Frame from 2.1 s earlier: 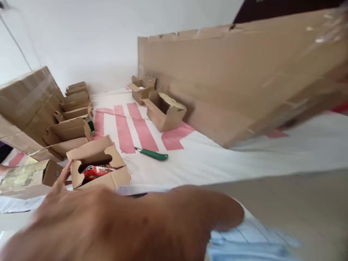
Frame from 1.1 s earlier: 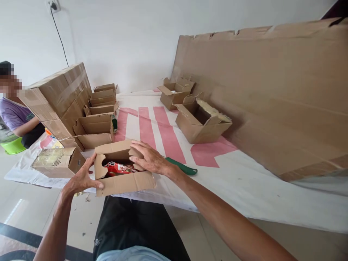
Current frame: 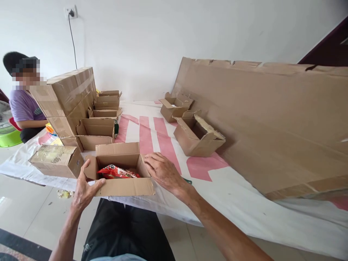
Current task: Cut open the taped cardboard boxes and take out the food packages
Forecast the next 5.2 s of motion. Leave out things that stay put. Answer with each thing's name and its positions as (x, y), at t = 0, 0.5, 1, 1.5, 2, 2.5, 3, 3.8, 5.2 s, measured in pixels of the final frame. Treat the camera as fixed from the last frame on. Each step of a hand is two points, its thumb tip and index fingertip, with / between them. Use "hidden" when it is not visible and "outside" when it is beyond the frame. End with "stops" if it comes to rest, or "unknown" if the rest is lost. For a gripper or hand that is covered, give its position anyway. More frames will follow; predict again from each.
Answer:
open brown cardboard box: (121, 171) (123, 172) (124, 173) (123, 172) (126, 176) (125, 172) stops
red food packet: (118, 173) (112, 173) (114, 170) (115, 169) (124, 157) (127, 147) (124, 147) (126, 137) (117, 127)
left hand: (103, 176)/(90, 159) (107, 181)/(98, 159) (107, 184)/(100, 158) (105, 183)/(103, 161) (103, 182)/(102, 160) (105, 172)/(105, 157) (116, 143)/(116, 145) (122, 148)/(123, 144) (114, 140)/(113, 133)
right hand: (145, 162)/(140, 165) (120, 178)/(125, 174) (123, 171)/(124, 169) (123, 172)/(124, 171) (135, 148)/(142, 159) (144, 141)/(140, 150) (134, 136)/(131, 143) (140, 127)/(132, 134) unknown

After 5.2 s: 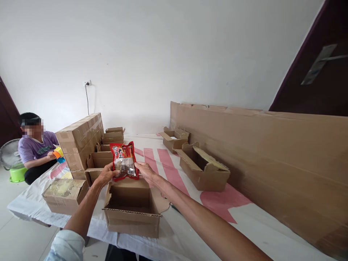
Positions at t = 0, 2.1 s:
red food packet: (124, 161) (162, 174)

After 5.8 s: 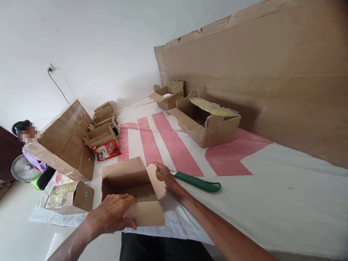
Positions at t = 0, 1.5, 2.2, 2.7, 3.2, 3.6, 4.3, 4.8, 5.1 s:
open brown cardboard box: (130, 193) (104, 161) stops
cardboard box with yellowish tape: (69, 197) (69, 197) (69, 197) (69, 197) (72, 205) (92, 202) (114, 198) (111, 199) (111, 199)
left hand: (136, 230)/(136, 207) (99, 198)/(103, 194) (110, 214)/(113, 213) (78, 221)/(75, 221) (70, 215)/(66, 211) (87, 222)/(90, 217) (99, 202)/(101, 195) (100, 200)/(101, 197) (101, 201)/(104, 195)
right hand: (150, 168)/(146, 167) (153, 173)/(152, 172) (155, 175)/(154, 174) (155, 175)/(155, 174) (110, 197)/(107, 186) (122, 205)/(121, 186) (146, 199)/(145, 184) (138, 184)/(139, 179) (138, 185)/(139, 181)

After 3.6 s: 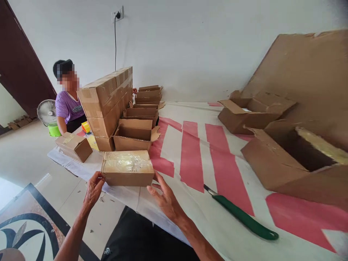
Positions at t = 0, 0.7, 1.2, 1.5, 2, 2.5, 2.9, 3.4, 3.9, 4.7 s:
cardboard box with yellowish tape: (128, 167) (157, 176) (156, 176) (156, 176) (158, 178) (156, 183) (148, 184) (146, 185) (147, 188) (147, 190)
green utility knife: (241, 215) (241, 215) (241, 215) (241, 215) (229, 203) (229, 184) (159, 174) (149, 172) (143, 173) (139, 172)
left hand: (104, 179)/(106, 176) (126, 170)/(127, 164) (127, 169)/(127, 167) (131, 170)/(133, 166) (132, 175)/(134, 171) (129, 181)/(134, 170) (130, 184)/(134, 174) (129, 185)/(134, 175) (129, 186)/(133, 175) (128, 184)/(132, 177)
right hand: (148, 184)/(149, 167) (182, 193)/(179, 178) (185, 176)/(180, 172) (184, 177)/(180, 173) (227, 207)/(230, 203) (239, 192)/(239, 204) (165, 176)/(160, 180) (153, 173)/(150, 176) (149, 171)/(155, 179) (143, 169)/(154, 179)

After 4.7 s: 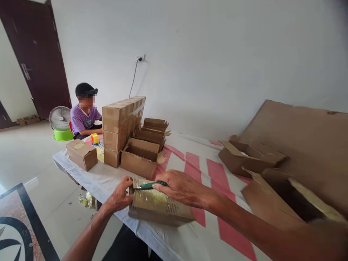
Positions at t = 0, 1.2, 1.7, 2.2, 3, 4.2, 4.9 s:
green utility knife: (151, 186) (155, 186) hidden hidden (166, 184) hidden (193, 196)
left hand: (134, 198)/(139, 192) (135, 197)/(141, 189) (135, 193)/(143, 188) (136, 193)/(143, 186) (137, 196)/(144, 187) (136, 196)/(145, 188) (138, 196)/(147, 187)
right hand: (155, 184)/(165, 195) (161, 187)/(165, 195) unknown

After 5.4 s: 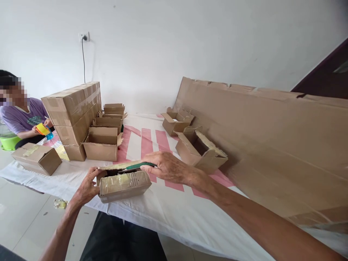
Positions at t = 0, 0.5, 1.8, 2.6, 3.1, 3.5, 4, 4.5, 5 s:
cardboard box with yellowish tape: (123, 183) (123, 179) (121, 185) (124, 186) (124, 189) (125, 190) (124, 190) (123, 189) (126, 191)
green utility knife: (138, 166) (169, 185) hidden (176, 198) (176, 198) (176, 198) (176, 198) (176, 198) hidden
left hand: (102, 187)/(108, 172) (103, 183)/(107, 167) (99, 174)/(105, 165) (100, 183)/(100, 176) (106, 162)/(108, 155) (117, 160)/(116, 165) (118, 159)/(120, 163) (120, 157)/(118, 162) (110, 201)/(106, 174)
right hand: (142, 166)/(144, 172) (174, 188)/(171, 187) (133, 186)/(133, 190) (151, 173)/(146, 176) (124, 158)/(122, 161) (122, 160)/(119, 161) (122, 160)/(121, 162) (122, 160)/(122, 163) (128, 193)/(128, 191)

